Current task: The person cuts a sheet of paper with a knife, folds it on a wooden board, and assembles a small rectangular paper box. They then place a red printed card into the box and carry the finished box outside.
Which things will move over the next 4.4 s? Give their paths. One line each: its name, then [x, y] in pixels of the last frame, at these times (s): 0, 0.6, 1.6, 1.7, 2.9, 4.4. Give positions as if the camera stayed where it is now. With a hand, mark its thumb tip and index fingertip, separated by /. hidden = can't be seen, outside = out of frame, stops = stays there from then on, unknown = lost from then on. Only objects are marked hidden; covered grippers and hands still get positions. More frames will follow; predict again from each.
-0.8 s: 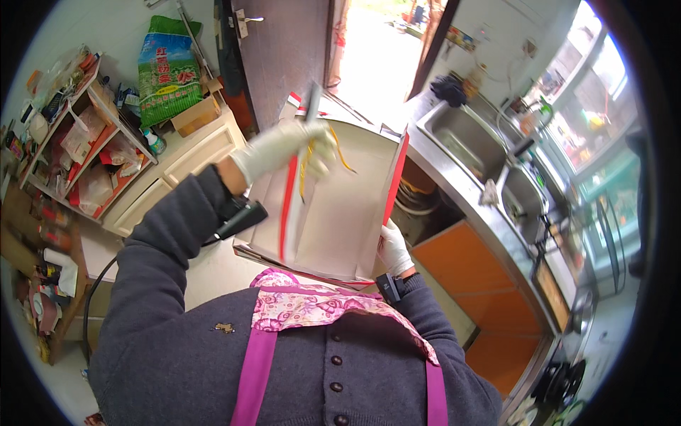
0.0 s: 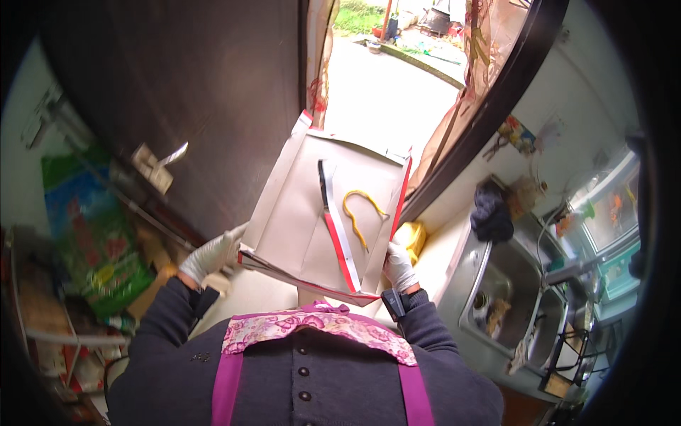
red and white cardboard box: [328, 213] [374, 101] [397, 90] [400, 84] [446, 48] [470, 30]
red, white and black cardboard strip: [337, 226] [373, 107] [385, 99] [389, 93] [441, 50] [466, 31]
yellow cord: [358, 208] [389, 99] [397, 98] [402, 93] [447, 51] [469, 31]
left hand: [244, 244]/[254, 238] [326, 106]/[325, 107] [357, 101]/[354, 100] [372, 94]/[368, 96] [435, 50]/[434, 50] [459, 29]/[459, 30]
right hand: [381, 239]/[377, 226] [406, 124]/[401, 121] [425, 104]/[411, 111] [431, 99]/[419, 105] [457, 62]/[456, 63] [476, 37]/[475, 39]

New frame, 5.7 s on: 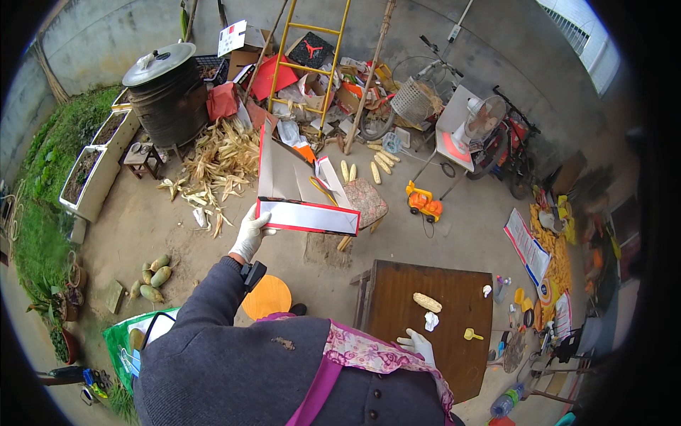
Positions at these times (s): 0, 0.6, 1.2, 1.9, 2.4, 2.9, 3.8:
red and white cardboard box: [303, 186] [312, 118] [303, 107] [353, 59] [369, 39] [338, 54] [338, 54]
red, white and black cardboard strip: [329, 183] [348, 110] [331, 89] [373, 33] [356, 29] [330, 41] hidden
yellow cord: [323, 190] [345, 109] [321, 81] [363, 33] [365, 29] hidden hidden
left hand: [269, 212]/[269, 201] [293, 126]/[291, 118] [271, 93]/[274, 92] [320, 54]/[319, 56] [350, 42]/[348, 45] [270, 94]/[269, 98] [314, 106]/[315, 111]
right hand: [412, 332]/[407, 332] [424, 232]/[413, 237] [341, 111]/[332, 117] [369, 57]/[372, 55] [377, 28]/[380, 26] [344, 84]/[346, 89] [250, 247]/[249, 256]

